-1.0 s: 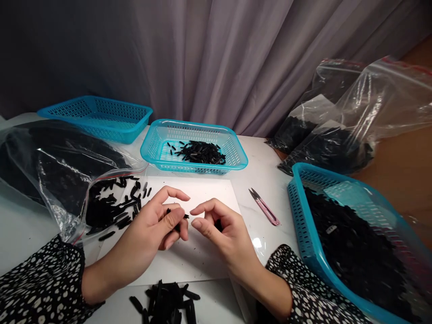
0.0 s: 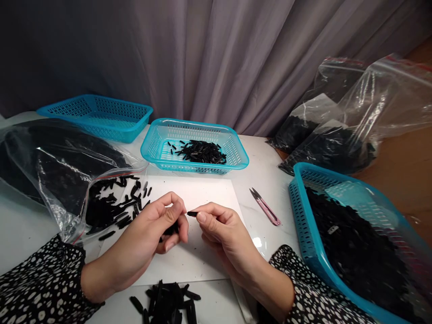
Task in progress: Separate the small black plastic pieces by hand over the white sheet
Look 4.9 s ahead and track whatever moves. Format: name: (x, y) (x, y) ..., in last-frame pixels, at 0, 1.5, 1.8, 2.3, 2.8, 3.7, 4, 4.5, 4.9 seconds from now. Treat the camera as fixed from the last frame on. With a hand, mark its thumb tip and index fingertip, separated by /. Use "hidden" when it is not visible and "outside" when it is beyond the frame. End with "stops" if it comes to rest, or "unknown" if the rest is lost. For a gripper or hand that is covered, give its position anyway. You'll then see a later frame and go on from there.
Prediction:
small black plastic piece: (192, 213) (191, 217) (193, 219) (193, 225) (194, 220) (199, 206) (197, 207) (213, 220) hidden
left hand: (187, 198)/(180, 220) (192, 210)/(188, 210) (195, 211)/(186, 220) (194, 215)/(186, 224) (195, 213)/(187, 220) (186, 202)/(184, 215) (182, 199)/(188, 206) (191, 205)/(185, 214) (198, 211)/(186, 211)
right hand: (196, 213)/(188, 219) (196, 215)/(192, 223) (198, 216)/(192, 224) (200, 222)/(187, 226) (199, 219)/(193, 223) (203, 204)/(202, 213) (200, 210)/(193, 205) (212, 208)/(207, 215) (187, 222)/(182, 225)

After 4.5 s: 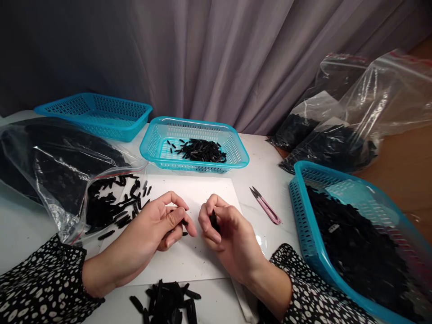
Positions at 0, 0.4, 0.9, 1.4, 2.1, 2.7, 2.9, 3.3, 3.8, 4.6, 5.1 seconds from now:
small black plastic piece: hidden hidden hidden hidden (187, 208) (195, 211) (195, 213) hidden hidden hidden hidden
small black plastic piece: hidden hidden hidden hidden hidden (193, 222) (194, 226) (191, 214) (191, 213) (193, 210) hidden
left hand: (191, 205)/(185, 213) (198, 210)/(186, 211) (188, 199)/(185, 209) (197, 212)/(186, 224) (189, 201)/(189, 207) (196, 209)/(187, 224) (199, 212)/(190, 225) (190, 203)/(189, 212) (185, 195)/(185, 208) (186, 203)/(187, 207) (194, 205)/(184, 204)
right hand: (212, 207)/(206, 214) (187, 222)/(181, 224) (196, 208)/(188, 209) (195, 211)/(190, 213) (204, 206)/(198, 209) (200, 208)/(188, 206) (199, 209)/(183, 211) (209, 200)/(206, 218) (194, 211)/(188, 217) (198, 211)/(195, 211) (188, 215)/(187, 218)

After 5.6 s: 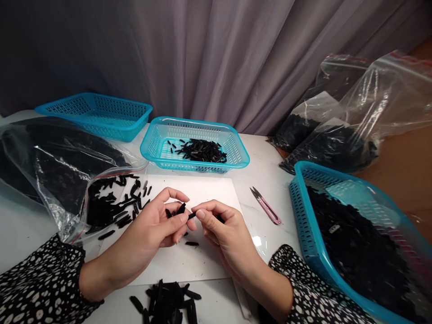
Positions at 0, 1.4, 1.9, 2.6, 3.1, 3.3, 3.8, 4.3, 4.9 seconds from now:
small black plastic piece: hidden hidden (186, 207) (192, 213) (193, 213) (193, 212) (192, 210) (192, 209) (196, 216)
left hand: (193, 211)/(187, 205) (186, 202)/(185, 195) (187, 206)/(193, 201) (194, 209)/(188, 213) (195, 210)/(188, 215) (196, 209)/(187, 215) (193, 202)/(193, 209) (193, 205)/(187, 212) (198, 211)/(188, 223)
right hand: (196, 209)/(190, 214) (195, 241)/(195, 243) (204, 199)/(205, 216) (198, 212)/(199, 224) (198, 211)/(198, 224) (199, 212)/(195, 219) (199, 215)/(195, 219) (213, 207)/(208, 215) (199, 211)/(197, 223)

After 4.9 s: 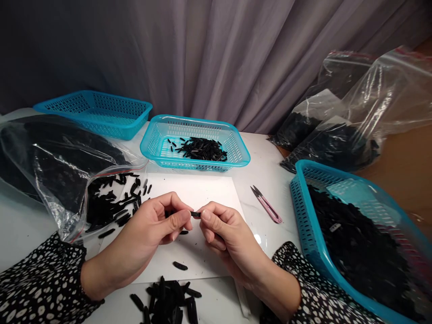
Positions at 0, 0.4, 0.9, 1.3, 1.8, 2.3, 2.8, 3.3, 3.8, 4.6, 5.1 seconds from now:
small black plastic piece: (196, 214) (196, 214) (194, 218) (196, 217) (164, 264) stops
small black plastic piece: hidden hidden (181, 201) (186, 202) (188, 206) (194, 212) (195, 217) hidden hidden hidden hidden
small black plastic piece: hidden hidden hidden hidden hidden (180, 207) (182, 200) (190, 209) (196, 213) stops
small black plastic piece: hidden hidden hidden hidden hidden hidden hidden hidden hidden (184, 218) (186, 232)
left hand: (198, 210)/(189, 221) (185, 205)/(188, 198) (192, 203)/(188, 207) (189, 205)/(192, 198) (188, 207)/(192, 195) (187, 206)/(187, 201) (181, 195)/(190, 189) (186, 205)/(191, 192) (181, 215)/(190, 193) (196, 205)/(182, 203) (201, 213)/(196, 220)
right hand: (200, 210)/(197, 222) (199, 211)/(188, 209) (197, 214)/(186, 212) (199, 212)/(183, 211) (197, 216)/(193, 221) (197, 210)/(193, 213) (197, 214)/(191, 213) (217, 200)/(212, 217) (199, 211)/(195, 214) stops

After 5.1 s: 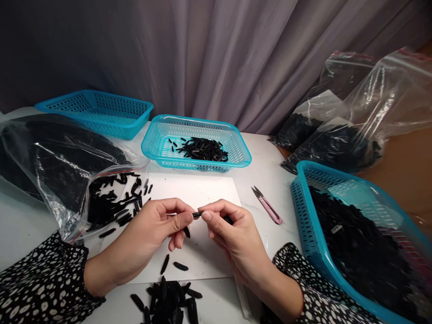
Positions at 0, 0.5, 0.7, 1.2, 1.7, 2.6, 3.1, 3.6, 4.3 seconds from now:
small black plastic piece: (187, 232) (188, 236) (188, 237) (187, 235) (186, 229) (191, 223) (196, 214) (198, 215) (200, 213)
left hand: (202, 213)/(197, 220) (203, 218)/(196, 229) (202, 219)/(196, 229) (201, 214)/(192, 230) (201, 219)/(181, 216) (182, 223)/(179, 233) (193, 210)/(194, 206) (196, 212)/(195, 203) (195, 212)/(199, 196)
right hand: (200, 210)/(195, 214) (201, 211)/(190, 217) (203, 211)/(191, 217) (202, 206)/(200, 219) (183, 233)/(186, 227) (196, 221)/(189, 221) (199, 214)/(190, 209) (200, 212)/(191, 208) (203, 208)/(194, 205)

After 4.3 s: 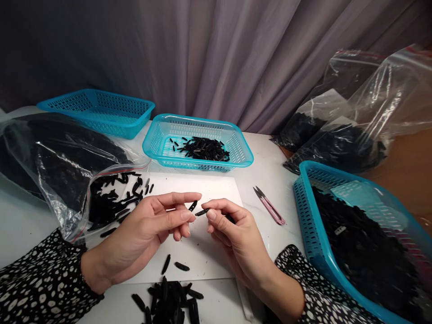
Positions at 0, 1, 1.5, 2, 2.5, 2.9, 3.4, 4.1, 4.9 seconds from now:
left hand: (197, 212)/(200, 196) (204, 224)/(195, 209) (189, 217)/(189, 216) (202, 221)/(194, 234) (200, 219)/(196, 233) (200, 217)/(195, 233) (199, 211)/(194, 231) (193, 221)/(190, 234) (202, 218)/(193, 234)
right hand: (205, 208)/(196, 205) (204, 210)/(195, 206) (205, 210)/(196, 208) (203, 218)/(198, 214) (202, 219)/(196, 216) (201, 219)/(196, 220) (203, 215)/(200, 227) (205, 223)/(197, 220) (208, 216)/(207, 225)

